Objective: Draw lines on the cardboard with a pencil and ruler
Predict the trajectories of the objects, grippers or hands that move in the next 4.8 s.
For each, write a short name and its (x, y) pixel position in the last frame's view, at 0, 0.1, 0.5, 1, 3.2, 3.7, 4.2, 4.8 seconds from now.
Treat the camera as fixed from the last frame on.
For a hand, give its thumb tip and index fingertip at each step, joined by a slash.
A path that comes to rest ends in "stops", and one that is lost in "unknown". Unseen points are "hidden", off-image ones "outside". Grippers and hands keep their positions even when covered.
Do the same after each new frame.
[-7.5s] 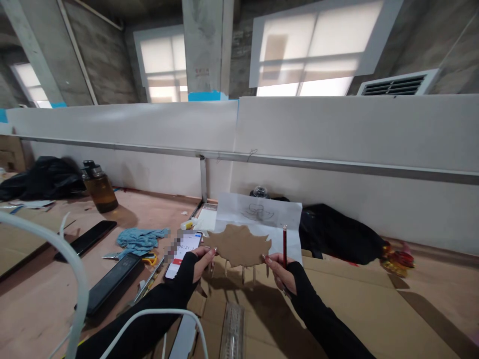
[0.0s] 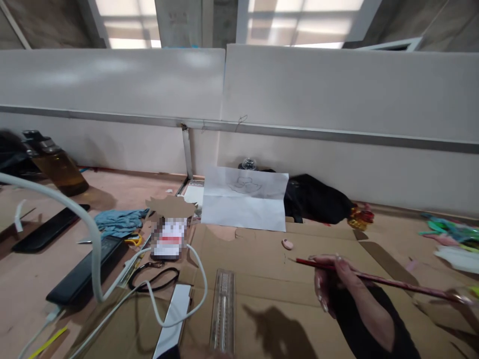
red pencil: (374, 279) (377, 294) (298, 272) (286, 274) (349, 255) (357, 273) (277, 290) (274, 303)
clear plastic ruler: (223, 313) (223, 313) (224, 308) (221, 291) (220, 302) (220, 302) (222, 291) (221, 290)
right hand: (333, 258)/(314, 261) (323, 262)/(310, 263) (266, 257)/(260, 272) (254, 258)/(248, 269) (316, 232)/(307, 240) (320, 246)/(303, 251) (270, 292)/(257, 286) (264, 297)/(258, 291)

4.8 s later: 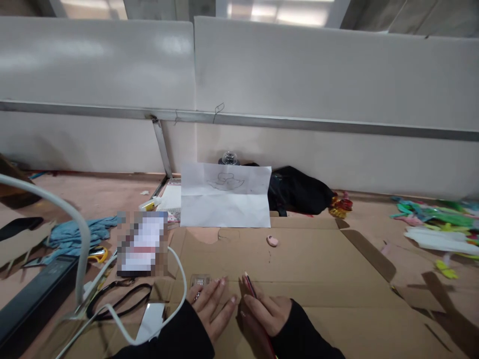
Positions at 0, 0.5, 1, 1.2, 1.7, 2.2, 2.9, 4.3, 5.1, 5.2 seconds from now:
red pencil: (257, 309) (259, 310) (267, 289) (271, 279) (252, 285) (251, 286) (245, 268) (249, 280) stops
clear plastic ruler: (198, 304) (198, 310) (196, 321) (196, 316) stops
left hand: (225, 317)/(236, 298) (222, 323)/(232, 301) (190, 301)/(205, 287) (187, 295)/(204, 283) (189, 295)/(205, 283) (194, 296)/(206, 282) stops

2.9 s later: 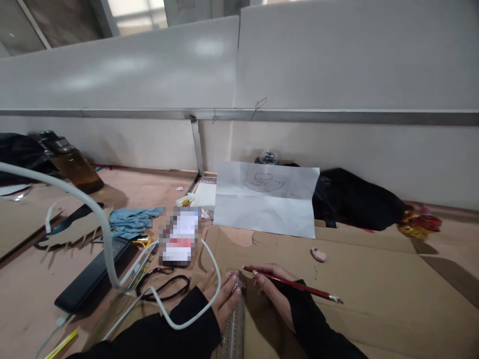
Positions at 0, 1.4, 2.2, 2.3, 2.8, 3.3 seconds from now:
red pencil: (292, 284) (298, 300) (297, 300) (299, 297) stops
right hand: (258, 273)/(252, 271) (261, 281)/(254, 282) stops

